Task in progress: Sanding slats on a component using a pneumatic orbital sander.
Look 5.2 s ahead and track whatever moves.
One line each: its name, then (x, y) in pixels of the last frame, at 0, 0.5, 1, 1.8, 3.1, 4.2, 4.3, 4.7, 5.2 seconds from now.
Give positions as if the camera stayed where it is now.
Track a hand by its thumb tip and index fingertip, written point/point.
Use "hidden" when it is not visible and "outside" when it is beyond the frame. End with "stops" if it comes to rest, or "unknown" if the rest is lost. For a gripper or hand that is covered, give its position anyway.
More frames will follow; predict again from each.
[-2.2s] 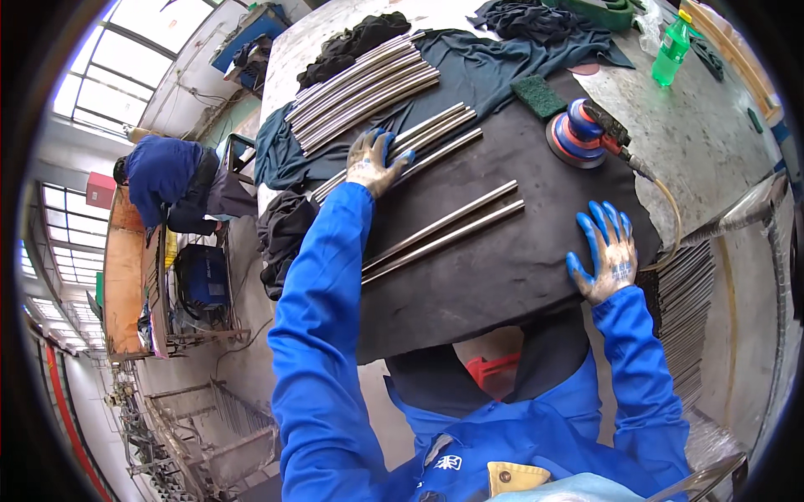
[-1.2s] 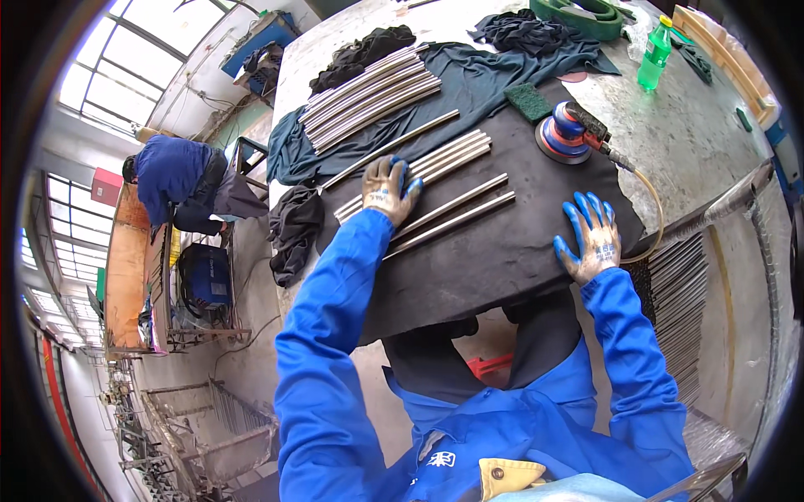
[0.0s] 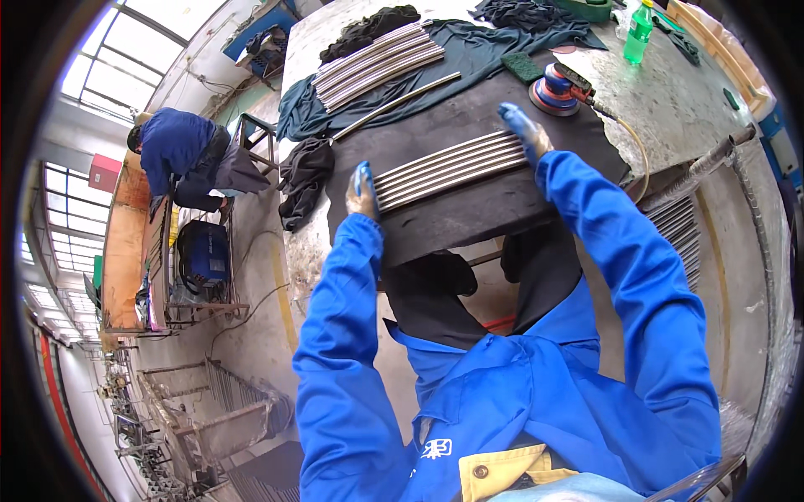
bunch of steel tubes: (450, 169) (449, 168) (450, 170) (452, 169) (442, 162) (417, 168) (447, 164) (445, 168) (414, 170)
pneumatic orbital sander: (558, 90) (558, 90) (558, 90) (558, 90) hidden (488, 128) (519, 129) (510, 132) (483, 132)
left hand: (362, 178)/(359, 169) (362, 182)/(358, 170) (393, 209)/(377, 176) (389, 190)/(373, 172) (403, 185)/(391, 158) (410, 170)/(404, 146) (431, 172)/(426, 147) (420, 179)/(407, 153) (397, 176)/(391, 151)
right hand: (514, 116)/(509, 106) (515, 111)/(508, 103) (525, 163)/(505, 129) (524, 115)/(518, 102) (527, 78)/(532, 68) (498, 126)/(488, 119) (510, 125)/(506, 114) (502, 133)/(499, 102) (465, 130)/(468, 122)

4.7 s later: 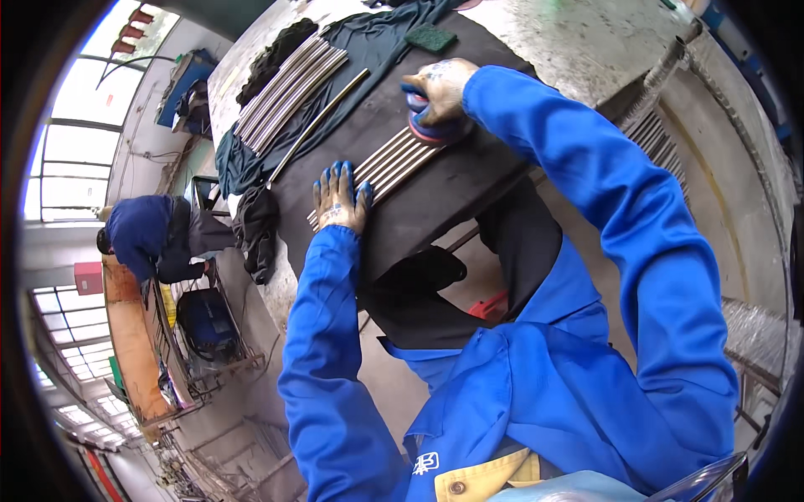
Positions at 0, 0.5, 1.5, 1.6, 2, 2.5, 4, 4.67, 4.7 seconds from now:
bunch of steel tubes: (386, 169) (358, 181) (372, 174) (374, 175) (383, 169) hidden (379, 172) (377, 165) (397, 150)
pneumatic orbital sander: (433, 113) (404, 124) (414, 118) (411, 120) (434, 108) (422, 114) (423, 121) (429, 111) (448, 102)
left hand: (365, 190)/(345, 168) (342, 194)/(329, 171) (351, 190)/(338, 170) (354, 191)/(341, 171) (372, 181)/(348, 161) unknown
right hand: (427, 117)/(414, 85) (389, 127)/(390, 117) (401, 134)/(390, 108) (402, 133)/(390, 106) (427, 112)/(419, 87) (415, 118)/(405, 87) (415, 124)/(403, 93) (432, 109)/(412, 88) (437, 106)/(416, 83)

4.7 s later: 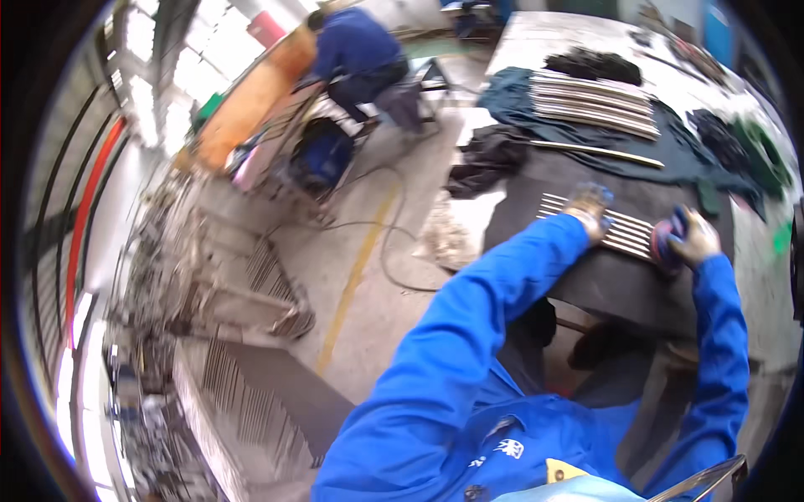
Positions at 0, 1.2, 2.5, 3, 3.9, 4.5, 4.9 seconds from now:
bunch of steel tubes: (612, 228) hidden (591, 232) (592, 227) (590, 225) stops
pneumatic orbital sander: (672, 241) (658, 238) (659, 239) (658, 236) (695, 244) (640, 224) (635, 231)
right hand: (663, 234)/(664, 204) (654, 235)/(664, 203) (655, 235)/(665, 205) (653, 231)/(664, 201) (697, 237)/(712, 209) (633, 217)/(641, 188) (630, 226)/(637, 196)

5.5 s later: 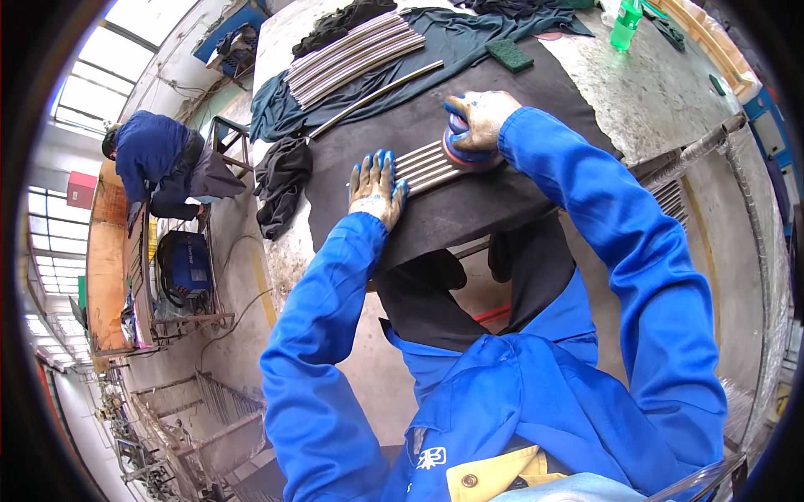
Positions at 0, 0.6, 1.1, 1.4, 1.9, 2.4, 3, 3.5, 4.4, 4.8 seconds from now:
bunch of steel tubes: (426, 167) (426, 171) (360, 182) (408, 152) (406, 150) (426, 158) (426, 164) (430, 168) (428, 161) (427, 159)
pneumatic orbital sander: (470, 141) (473, 139) (395, 141) (414, 136) (449, 130) (487, 124) (475, 130) (477, 137) (472, 128) (469, 126)
left hand: (401, 186)/(386, 157) (401, 196)/(387, 166) (334, 197)/(329, 176) (373, 174)/(361, 149) (372, 170)/(361, 146) (440, 145)/(443, 118) (398, 180)/(384, 152) (404, 191)/(389, 161) (398, 171)/(382, 146) unknown
right hand: (457, 139)/(452, 105) (461, 141)/(456, 106) (395, 156)/(390, 146) (440, 137)/(442, 125) (438, 140)/(442, 125) (462, 123)/(452, 109) (464, 129)/(462, 100) (468, 135)/(461, 99) (462, 130)/(455, 94) (459, 127)/(453, 91)

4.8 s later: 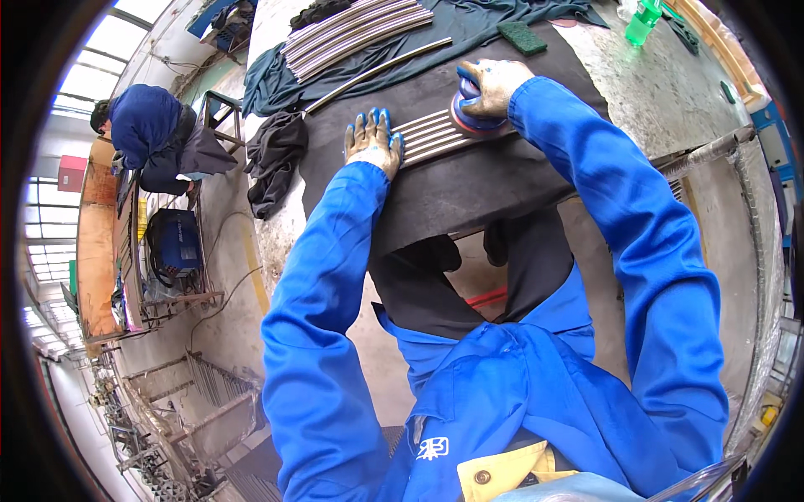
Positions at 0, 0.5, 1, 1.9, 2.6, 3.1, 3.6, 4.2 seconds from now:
pneumatic orbital sander: (479, 107) (478, 105) (483, 108) (473, 102) (490, 117) (493, 113) (554, 82) (499, 99)
right hand: (469, 107)/(464, 69) (467, 103)/(463, 68) (475, 106)/(470, 71) (462, 96)/(460, 66) (477, 113)/(472, 77) (482, 111)/(478, 73) (547, 78)/(550, 44) (494, 96)/(491, 61)

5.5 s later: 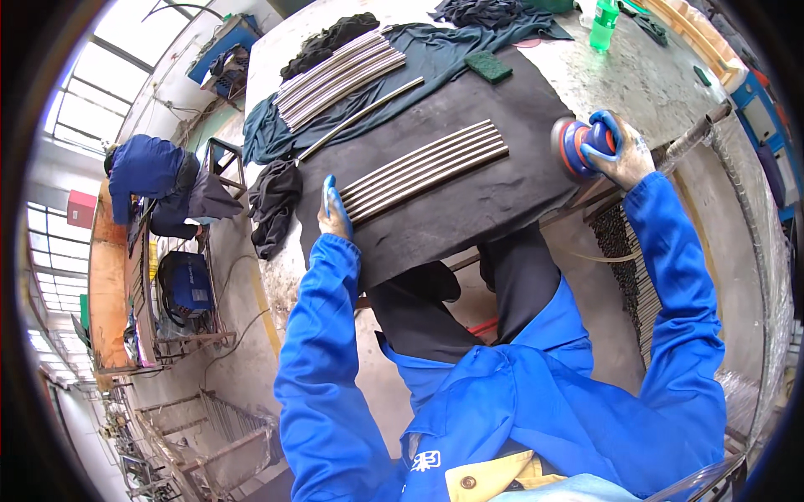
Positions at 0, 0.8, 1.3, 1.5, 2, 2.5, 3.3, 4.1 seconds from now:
bunch of steel tubes: (423, 171) (414, 170) (408, 172) (416, 160) (409, 174) (400, 184) hidden hidden
pneumatic orbital sander: (583, 146) (457, 127) (432, 146) (440, 136) (448, 138) (429, 160) stops
left hand: (347, 191)/(342, 177) (351, 184)/(330, 170) (393, 175)/(373, 157) (398, 170)/(380, 151) (382, 185)/(376, 168) (385, 191)/(369, 170) unknown
right hand: (589, 151)/(593, 119) (456, 127)/(446, 83) (436, 135)/(418, 109) (443, 131)/(427, 104) (446, 136)/(435, 106) (425, 160)/(417, 124) (421, 158)/(416, 123) (416, 157)/(411, 125)

